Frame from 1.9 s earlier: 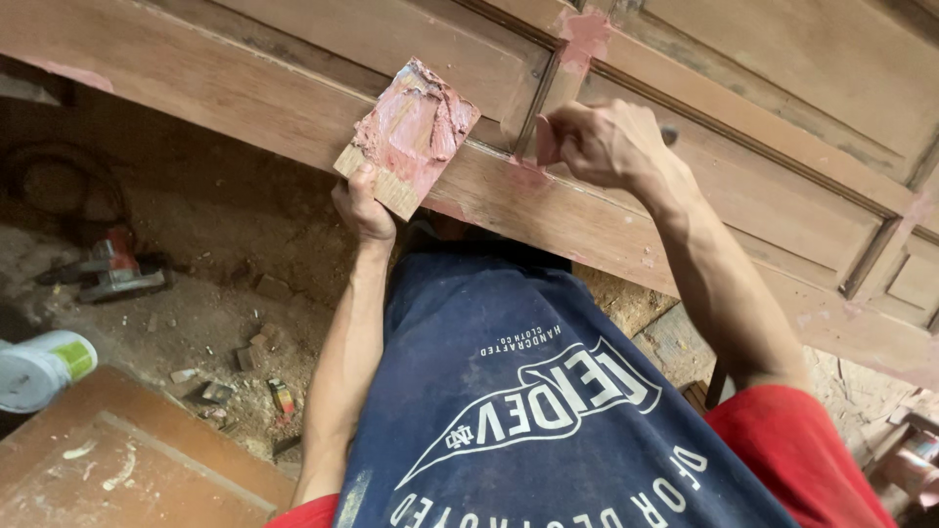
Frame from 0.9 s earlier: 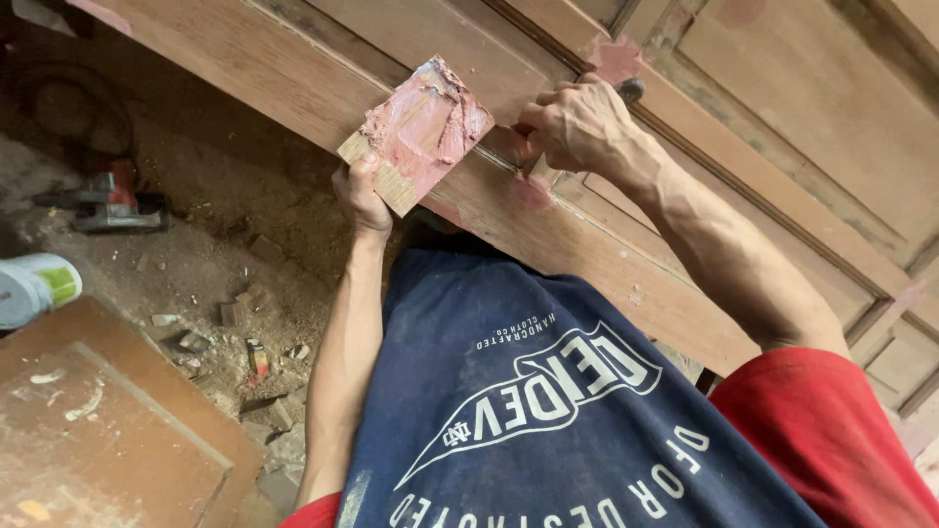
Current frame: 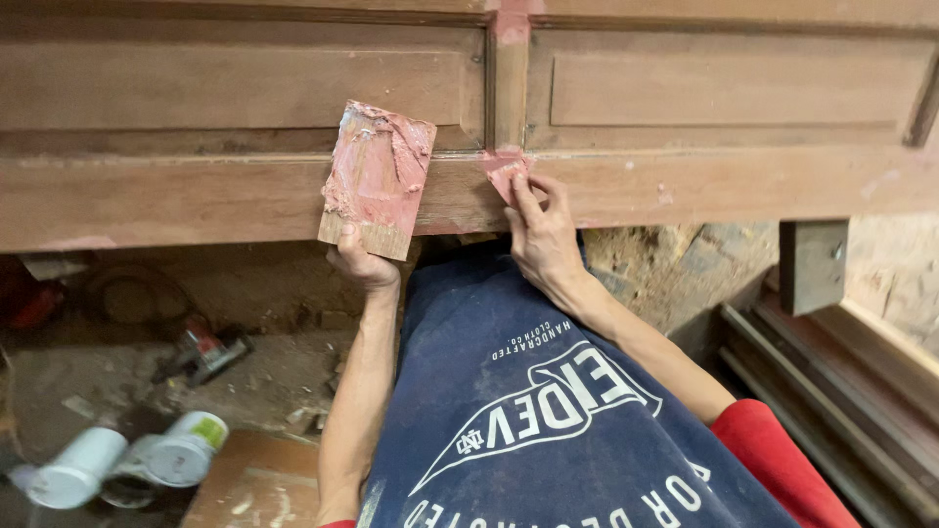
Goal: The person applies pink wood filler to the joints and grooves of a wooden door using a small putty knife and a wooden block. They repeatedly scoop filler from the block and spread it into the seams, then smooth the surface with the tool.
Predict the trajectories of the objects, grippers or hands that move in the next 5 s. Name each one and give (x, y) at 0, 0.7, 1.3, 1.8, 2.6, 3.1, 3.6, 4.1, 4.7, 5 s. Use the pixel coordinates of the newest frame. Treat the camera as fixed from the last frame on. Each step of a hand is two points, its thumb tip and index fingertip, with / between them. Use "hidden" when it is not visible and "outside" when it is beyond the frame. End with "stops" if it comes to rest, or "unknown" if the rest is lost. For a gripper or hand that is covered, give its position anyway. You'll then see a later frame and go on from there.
wooden block with pink filler: (377, 179) (394, 177) (392, 177) (385, 174) (221, 173) (301, 205) (310, 201) (302, 201) (313, 198) (311, 199)
small putty knife: (516, 191) (527, 179) (517, 173) (570, 184) (498, 127) (481, 134) (477, 134) (493, 116) (504, 109) (492, 104)
left hand: (347, 229)/(347, 193) (367, 227)/(358, 188) (367, 224)/(363, 189) (354, 222)/(352, 191) (210, 262)/(211, 215) (281, 270)/(281, 230) (287, 264)/(292, 224) (283, 263)/(287, 224) (288, 257)/(293, 221) (288, 255)/(299, 220)
right hand: (510, 212)/(514, 173) (514, 194)/(517, 178) (526, 200)/(504, 168) (561, 201)/(553, 190) (513, 145)/(500, 135) (495, 155)/(476, 140) (503, 155)/(472, 145) (509, 134)/(491, 124) (534, 127)/(500, 126) (510, 122)/(489, 115)

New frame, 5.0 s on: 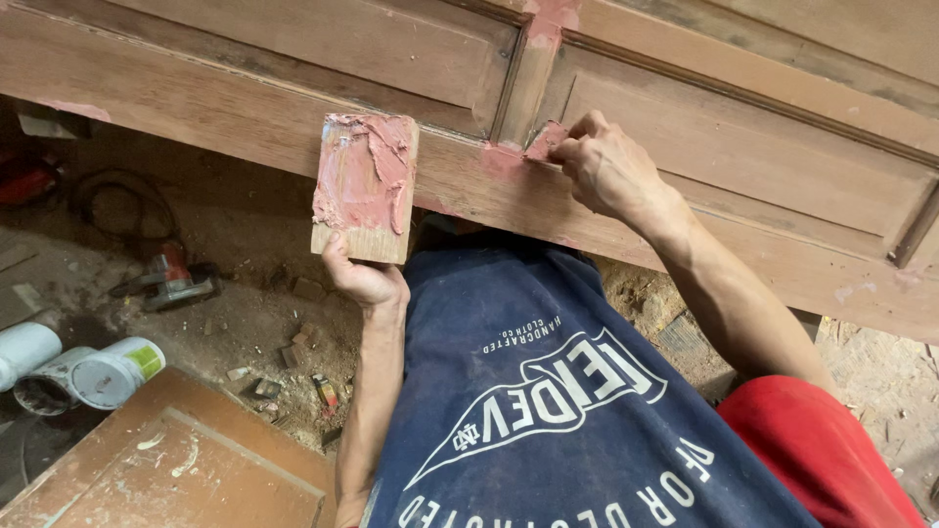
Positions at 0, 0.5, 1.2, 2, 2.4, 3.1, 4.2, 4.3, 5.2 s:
wooden block with pink filler: (365, 188) (368, 188) (355, 206) (354, 215) (360, 214) (364, 222) (367, 213) (367, 209) (397, 187)
small putty knife: (558, 147) (556, 147) (491, 121) (495, 115) (487, 115) (488, 116) (519, 95) (541, 113) (569, 215)
left hand: (330, 236)/(347, 204) (332, 237)/(343, 203) (327, 261)/(331, 229) (332, 273)/(336, 241) (340, 271)/(342, 242) (351, 279)/(351, 248) (348, 269)/(349, 242) (348, 268)/(349, 240) (359, 233)/(369, 202)
right hand: (570, 167)/(552, 155) (578, 169)/(547, 164) (524, 129)/(480, 143) (518, 110)/(476, 119) (519, 114)/(460, 130) (512, 101)/(462, 136) (543, 83)/(512, 104) (552, 100)/(513, 113) (574, 244)/(577, 214)

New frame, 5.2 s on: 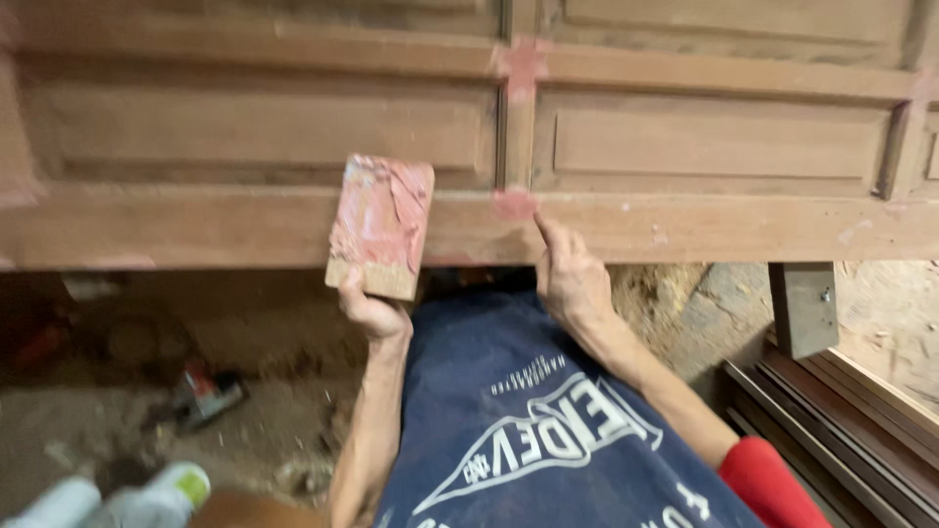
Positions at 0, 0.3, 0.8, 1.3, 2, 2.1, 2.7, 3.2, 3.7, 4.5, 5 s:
wooden block with pink filler: (380, 226) (392, 219) (390, 209) (469, 187) (459, 212) (436, 194) (407, 167) (348, 154) (334, 149) (336, 135) (336, 123)
small putty knife: (540, 227) (506, 256) (517, 210) (568, 247) (587, 242) (581, 234) (485, 262) (502, 134) (506, 126) (505, 128) (503, 142)
left hand: (351, 273)/(355, 243) (356, 255)/(364, 228) (356, 249)/(367, 228) (432, 254)/(446, 244) (432, 285)/(439, 271) (410, 271)/(424, 257) (372, 221)/(379, 208) (306, 196)/(315, 178) (293, 183)/(305, 169) (289, 166)/(305, 151) (292, 159)/(310, 149)
right hand: (549, 253)/(547, 225) (510, 277)/(496, 259) (522, 238)/(520, 216) (567, 255)/(560, 244) (593, 246)/(588, 237) (585, 246)/(581, 225) (497, 272)/(492, 261) (517, 169)/(511, 133) (513, 176)/(504, 128) (518, 157)/(503, 133) (501, 182)/(503, 147)

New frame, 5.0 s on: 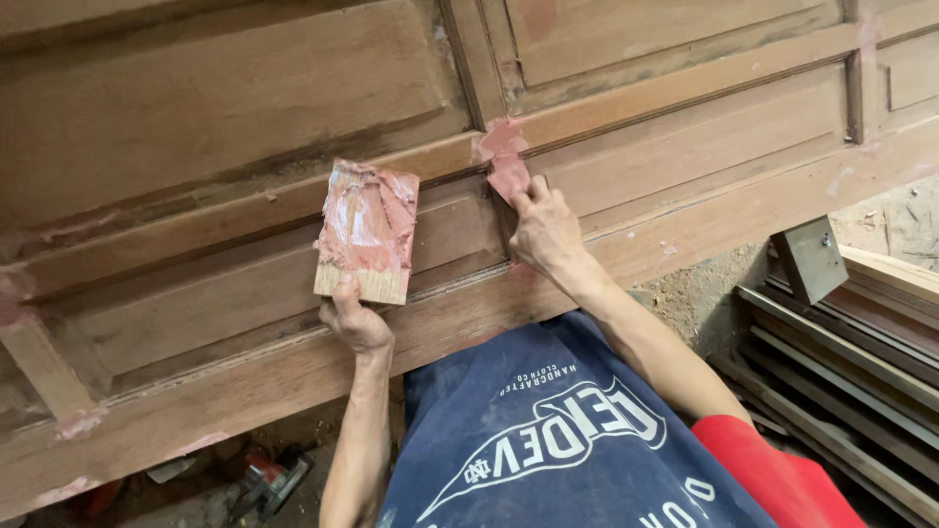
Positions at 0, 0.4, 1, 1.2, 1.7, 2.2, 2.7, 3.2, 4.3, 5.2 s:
wooden block with pink filler: (367, 230) (368, 236) (365, 230) (351, 238) (513, 276) (799, 312) (849, 229) (800, 196) (829, 174) (828, 172)
small putty knife: (515, 189) (498, 184) (496, 175) (478, 203) (643, 324) (846, 385) (915, 300) (904, 240) (888, 255) outside
left hand: (343, 280)/(350, 260) (342, 280)/(350, 261) (339, 278)/(335, 251) (320, 284)/(314, 261) (485, 303)/(479, 269) (772, 322)/(763, 306) (830, 249)/(819, 225) (794, 220)/(776, 198) (821, 190)/(804, 179) (820, 189)/(800, 165)
right hand: (525, 226)/(516, 193) (500, 214)/(496, 209) (489, 178)/(491, 184) (481, 221)/(483, 218) (650, 336)/(636, 313) (849, 391)/(846, 380) (913, 308)/(916, 286) (902, 254)/(912, 230) (889, 264)/(875, 247) outside

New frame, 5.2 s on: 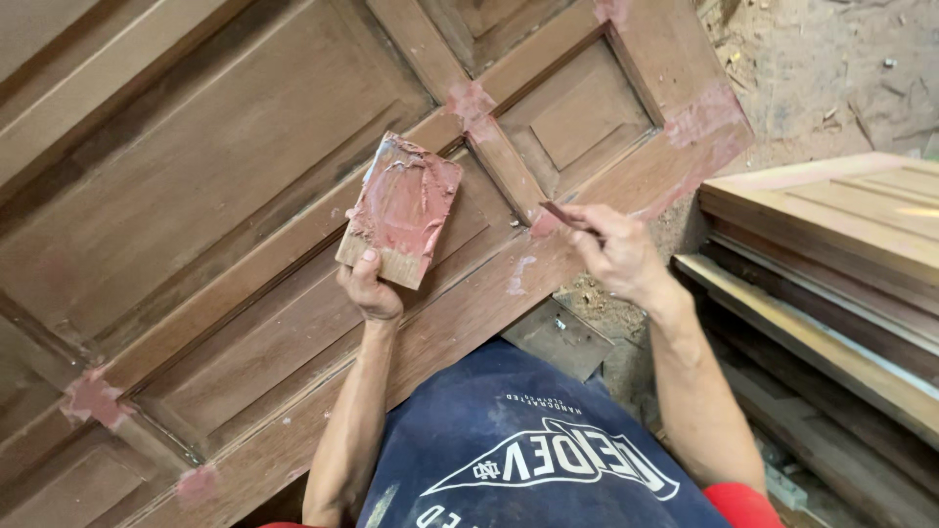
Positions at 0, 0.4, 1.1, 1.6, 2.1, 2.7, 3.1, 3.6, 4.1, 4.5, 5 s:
wooden block with pink filler: (399, 210) (358, 191) (364, 176) (369, 176) (341, 177) (354, 174) (361, 185) (357, 189) (316, 160) (349, 219) (425, 439)
small putty knife: (572, 221) (494, 134) (490, 111) (423, 180) (385, 84) outside outside outside (359, 31) (417, 202) (470, 359)
left hand: (367, 253)/(364, 214) (334, 241)/(325, 199) (339, 224)/(329, 188) (355, 230)/(343, 195) (325, 229)/(321, 202) (365, 226)/(340, 205) (367, 208)/(347, 186) (361, 213)/(335, 193) (336, 201)/(299, 166) (342, 259)/(328, 232) (443, 463)/(442, 447)
right hand: (580, 231)/(566, 211) (500, 165)/(492, 128) (495, 135)/(473, 110) (438, 201)/(421, 174) (393, 115)/(377, 86) outside outside outside (312, 8)/outside (405, 180)/(375, 146) (468, 371)/(444, 347)

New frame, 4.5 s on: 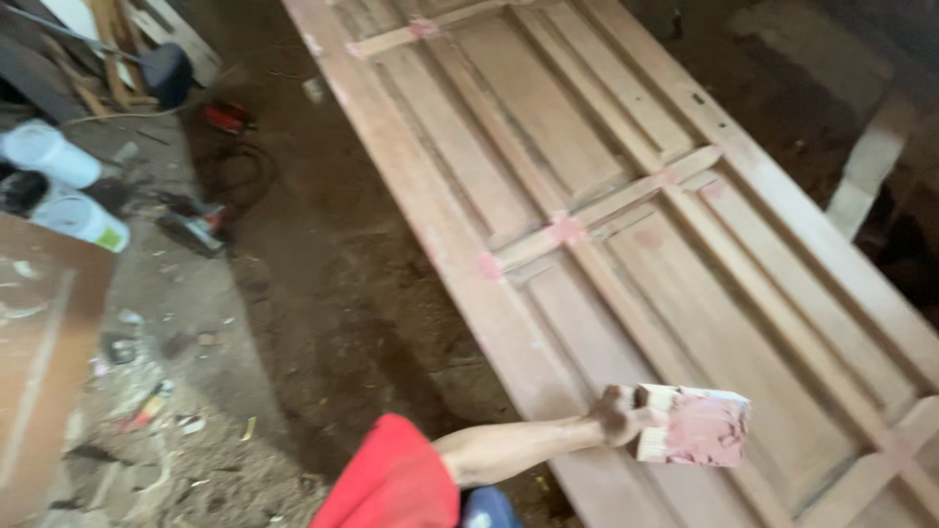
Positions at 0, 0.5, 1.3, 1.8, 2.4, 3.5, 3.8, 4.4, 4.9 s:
wooden block with pink filler: (693, 425) (408, 418) (294, 264) (246, 115) outside outside (326, 5) outside (331, 9)
small putty knife: (663, 469) (512, 493) (397, 221) (381, 57) (405, 28) (409, 90) (421, 81) (379, 65) (383, 69)
left hand: (660, 410)/(664, 399) (368, 432)/(382, 432) (259, 291)/(272, 287) (207, 121)/(222, 122) outside outside outside outside outside
right hand: (698, 468)/(711, 447) (509, 491)/(525, 466) (394, 226)/(396, 216) (373, 61)/(384, 57) (402, 47)/(405, 31) (398, 89)/(403, 90) (415, 90)/(416, 87) (364, 67)/(384, 64) (368, 68)/(388, 68)

